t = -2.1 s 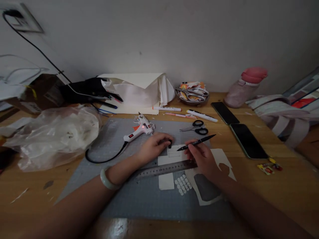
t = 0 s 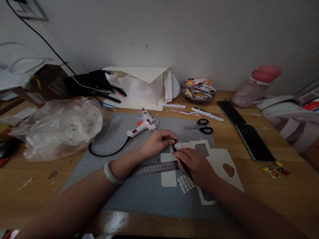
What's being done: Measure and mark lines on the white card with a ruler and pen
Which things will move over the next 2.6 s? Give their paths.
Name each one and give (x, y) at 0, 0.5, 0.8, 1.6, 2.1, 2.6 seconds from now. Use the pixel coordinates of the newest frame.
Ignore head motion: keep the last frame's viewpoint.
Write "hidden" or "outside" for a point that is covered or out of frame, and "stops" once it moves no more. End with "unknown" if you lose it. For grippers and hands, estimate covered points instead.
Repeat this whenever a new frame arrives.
black pen: (183, 165) (183, 166) (184, 166) (189, 158) stops

